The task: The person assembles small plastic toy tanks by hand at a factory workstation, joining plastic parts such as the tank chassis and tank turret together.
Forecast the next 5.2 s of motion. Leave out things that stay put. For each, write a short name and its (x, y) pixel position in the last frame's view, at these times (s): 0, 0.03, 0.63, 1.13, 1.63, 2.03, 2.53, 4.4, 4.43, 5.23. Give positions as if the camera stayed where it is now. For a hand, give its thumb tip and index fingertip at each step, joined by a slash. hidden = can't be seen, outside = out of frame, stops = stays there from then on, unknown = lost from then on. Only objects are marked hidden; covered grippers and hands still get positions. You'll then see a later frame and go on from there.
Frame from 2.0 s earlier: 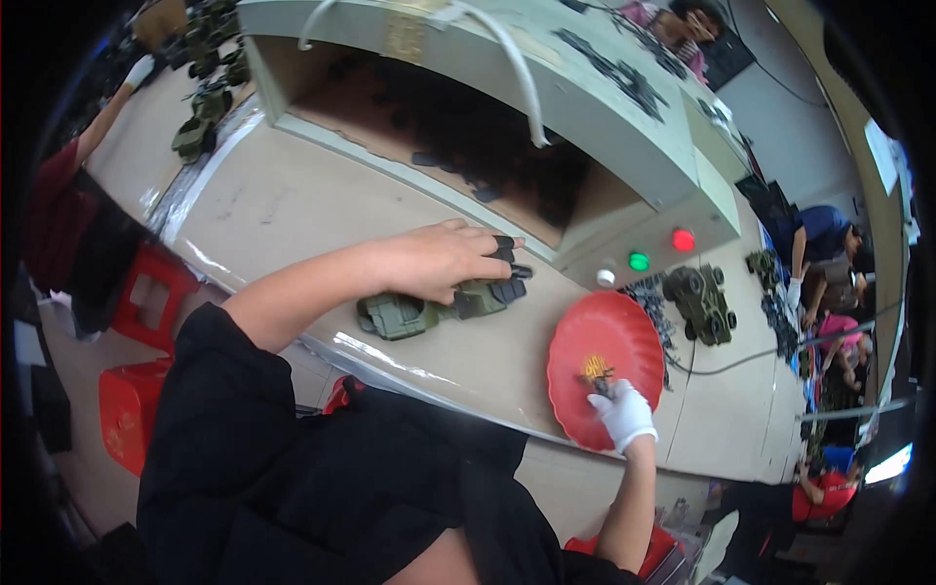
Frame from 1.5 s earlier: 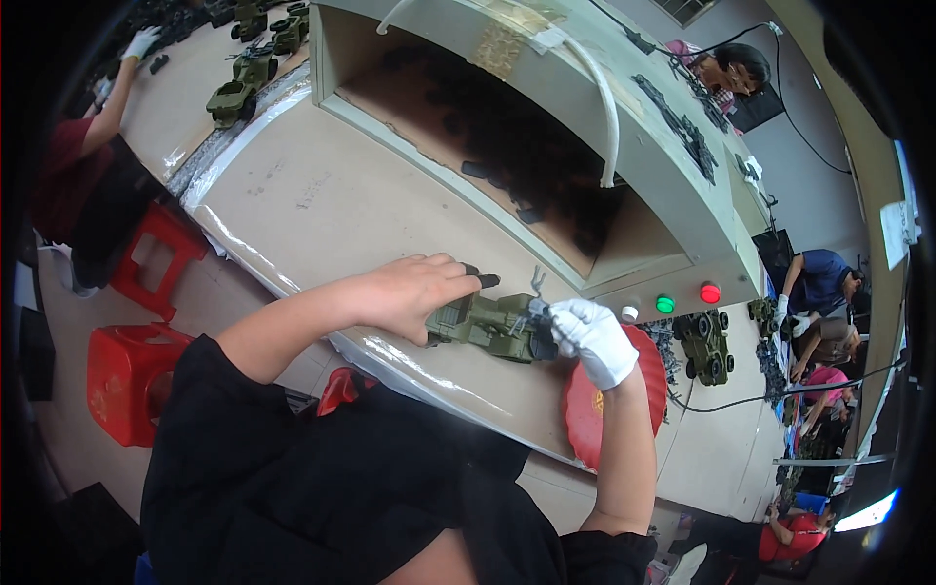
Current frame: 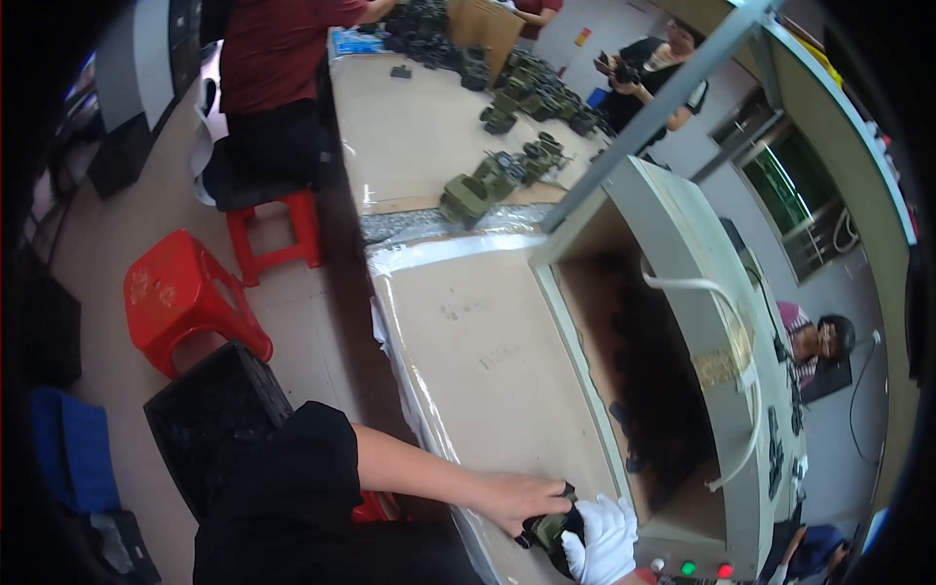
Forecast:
green toy vehicle chassis: (553, 532) (551, 531) (552, 517) (396, 138) (481, 134) stops
green toy vehicle chassis: outside outside outside outside outside outside outside (570, 552) stops
left hand: (523, 527)/(565, 503) (521, 530)/(565, 506) (507, 518)/(535, 494) (372, 164)/(358, 136) (502, 338)/(528, 329) (582, 447)/(600, 444) (669, 413)/(675, 405) (678, 403)/(686, 403) (672, 408)/(681, 410) (620, 500)/(631, 495)
right hand: (572, 540)/(587, 509) (571, 540)/(587, 508) (583, 537)/(611, 507) outside outside outside outside (653, 575)/(648, 579) (652, 574)/(647, 578) (649, 533)/(634, 536)

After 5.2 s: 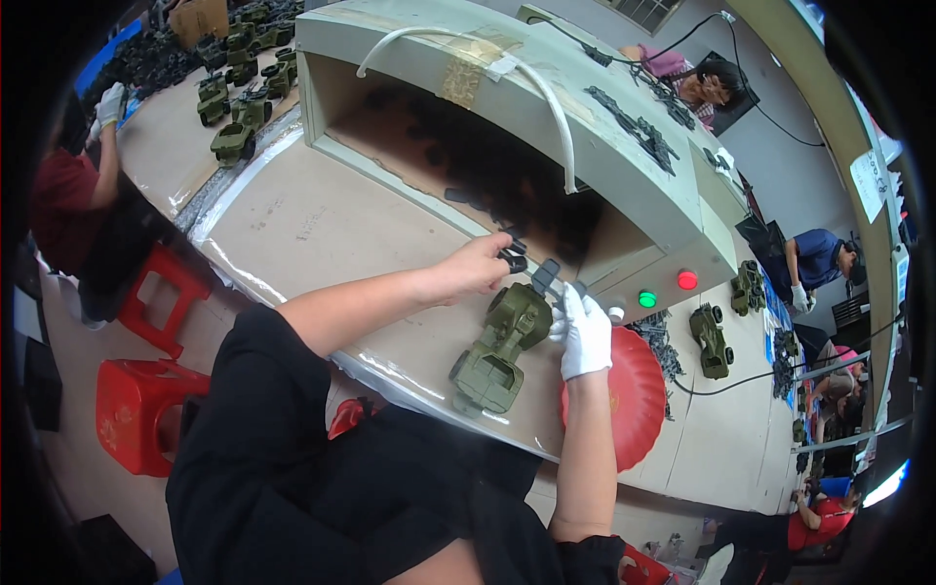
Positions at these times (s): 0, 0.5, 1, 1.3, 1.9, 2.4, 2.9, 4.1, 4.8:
green toy vehicle chassis: (502, 348) (501, 354) (495, 357) (496, 359) (496, 360) (492, 364) (495, 360) (515, 339) (522, 327)
black plastic armor piece: (547, 278) (537, 292) (531, 293) (532, 298) (533, 305) (540, 302) (541, 313) (540, 335) (540, 332)
left hand: (511, 271)/(524, 262) (525, 307)/(541, 288) (519, 310)/(541, 293) (510, 305)/(537, 290) (517, 305)/(540, 279) (518, 316)/(548, 293) (509, 347)/(536, 295) (486, 339)/(530, 337) (510, 343)/(520, 320)
right hand: (572, 288)/(563, 300) (556, 298)/(550, 302) (552, 300)/(546, 300) (549, 301)/(545, 305) (553, 307)/(550, 308) (559, 312)/(553, 309) (546, 313)/(547, 322) (662, 352)/(665, 361) (689, 342)/(679, 354)

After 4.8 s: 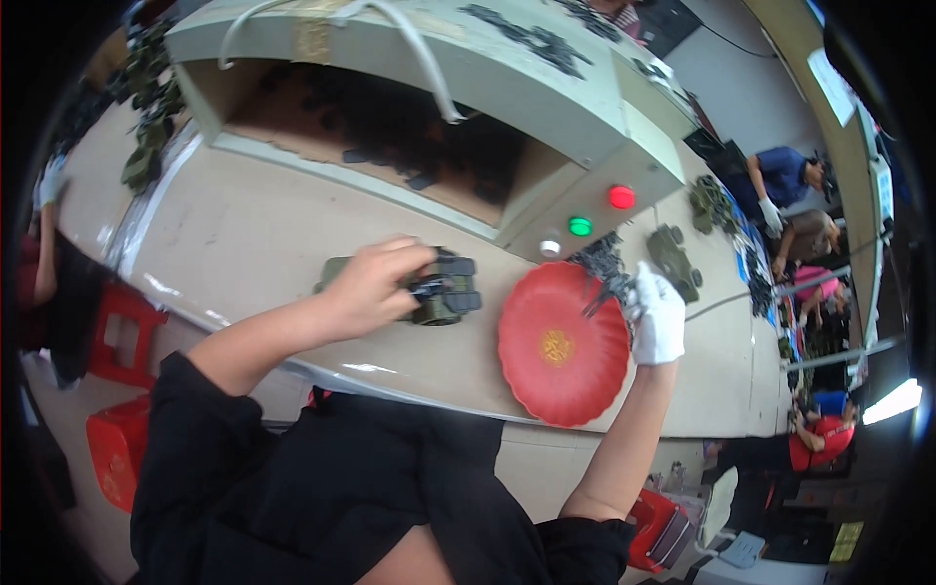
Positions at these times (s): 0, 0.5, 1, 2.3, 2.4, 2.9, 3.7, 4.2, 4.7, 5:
green toy vehicle chassis: (398, 287) (351, 291) (378, 288) (335, 294) (332, 296) (87, 226) (127, 142) stops
green toy vehicle chassis: (674, 262) (674, 262) (674, 262) (674, 262) (674, 262) (674, 262) (668, 255) (648, 330) (444, 290) (420, 313)
small gray plastic handlebar part: (616, 285) (453, 279) (457, 273) hidden hidden hidden hidden hidden hidden hidden
black plastic armor piece: (456, 284) (432, 272) (467, 297) hidden hidden hidden hidden hidden hidden hidden
left hand: (425, 302)/(430, 275) (420, 276)/(430, 256) (372, 322)/(383, 256) (387, 340)/(395, 293) (384, 339)/(390, 296) (95, 252)/(84, 251) (373, 210)/(382, 192) (448, 153)/(451, 142) (419, 113)/(425, 111) (409, 180)/(420, 183)
right hand: (645, 269)/(635, 284) (466, 273)/(461, 286) (474, 267)/(479, 290) (396, 301)/(383, 259) (390, 301)/(378, 257) (574, 351)/(580, 336) (673, 279)/(688, 264) (643, 355)/(646, 327) (461, 295)/(514, 265) (447, 309)/(462, 270)

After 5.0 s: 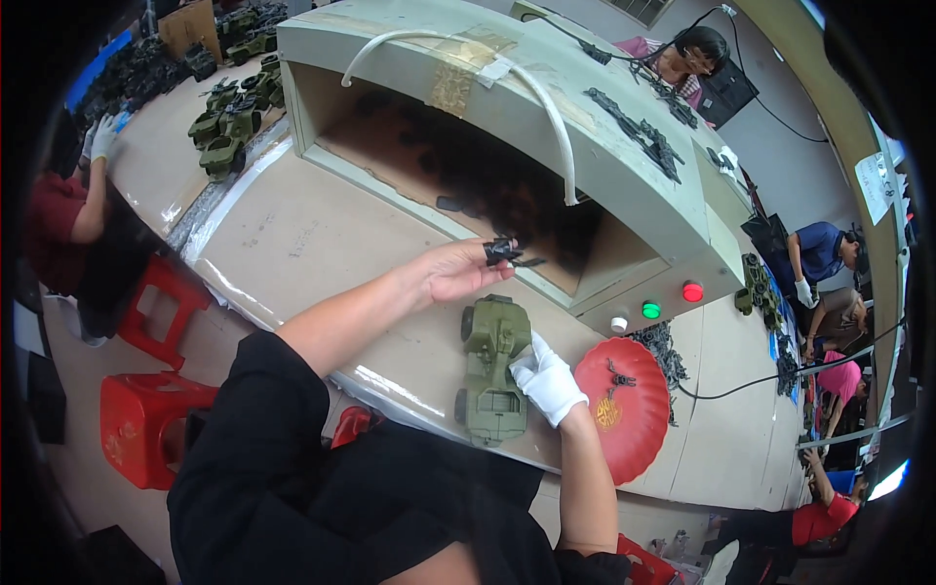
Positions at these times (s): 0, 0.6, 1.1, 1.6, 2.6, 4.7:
green toy vehicle chassis: (494, 366) (491, 383) (489, 396) (492, 396) (494, 399) (459, 358)
small gray plastic handlebar part: (620, 377) (620, 377) (620, 377) (620, 377) (620, 377) (531, 330)
black plastic armor piece: (510, 254) (533, 291) (506, 319) (504, 329) (509, 326) (523, 356)
left hand: (501, 240)/(509, 244) (485, 317)/(490, 299) (486, 338)/(491, 310) (486, 348)/(498, 306) (501, 370)/(495, 314) (411, 362)/(444, 321)
right hand: (515, 364)/(532, 329) (551, 307)/(548, 303) (530, 319)/(529, 326) (528, 325)/(530, 325) (518, 332)/(521, 323) (563, 347)/(564, 328)

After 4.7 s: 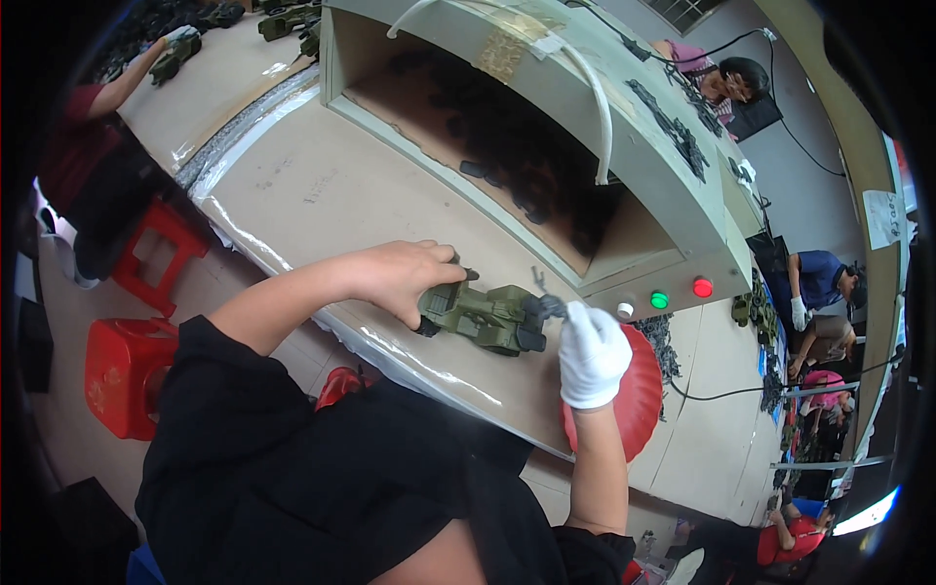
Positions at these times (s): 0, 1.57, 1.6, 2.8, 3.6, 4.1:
green toy vehicle chassis: (480, 316) (430, 291) (428, 289) (192, 119) (216, 71) (216, 71)
left hand: (419, 321)/(457, 283) (420, 338)/(444, 295) (421, 337)/(444, 294) (188, 160)/(163, 147) (333, 203)/(337, 160) (407, 301)/(430, 261)
right hand: (572, 324)/(577, 304) (469, 310)/(465, 269) (470, 309)/(466, 268) (624, 334)/(646, 345) (614, 309)/(617, 319) (677, 335)/(679, 344)

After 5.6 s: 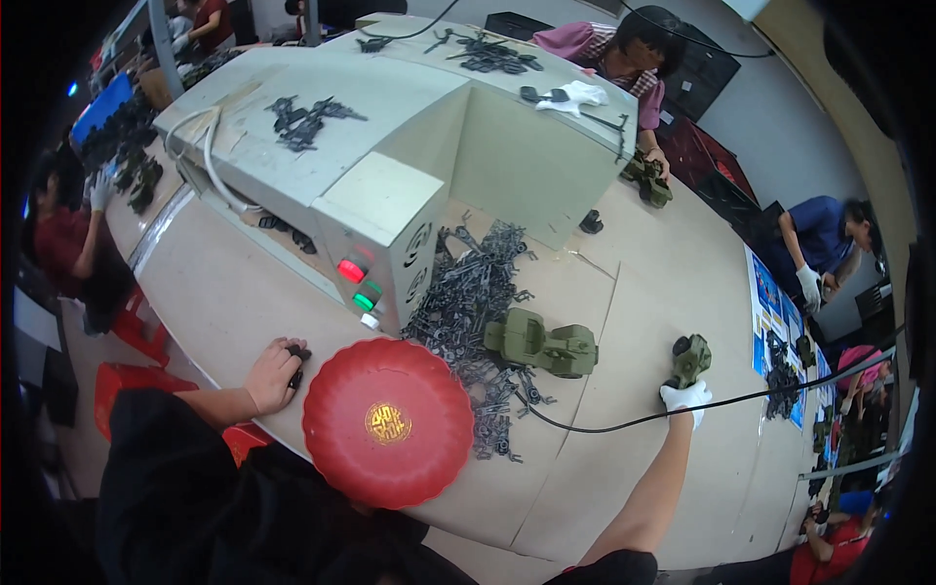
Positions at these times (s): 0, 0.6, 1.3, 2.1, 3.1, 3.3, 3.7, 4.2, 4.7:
green toy vehicle chassis: (687, 366) (558, 519) (255, 343) (252, 342) (270, 341) (267, 340) (261, 338) (202, 335) (202, 335)
black plastic armor piece: hidden hidden hidden hidden hidden hidden (313, 211) (278, 253) (284, 258)
left hand: (295, 379)/(305, 360) (315, 366)/(324, 353) (337, 238)/(344, 223) (351, 221)/(360, 201) (349, 151)/(358, 137) (350, 144)/(357, 130) (310, 186)/(319, 189) (267, 258)/(279, 265) (277, 232)/(279, 220)
right hand: (670, 389)/(696, 385) (565, 571)/(582, 530) (260, 379)/(315, 375) (264, 376)/(315, 364) (275, 370)/(320, 363) (274, 369)/(320, 363) (279, 364)/(325, 363) (261, 284)/(295, 276) (277, 274)/(289, 266)

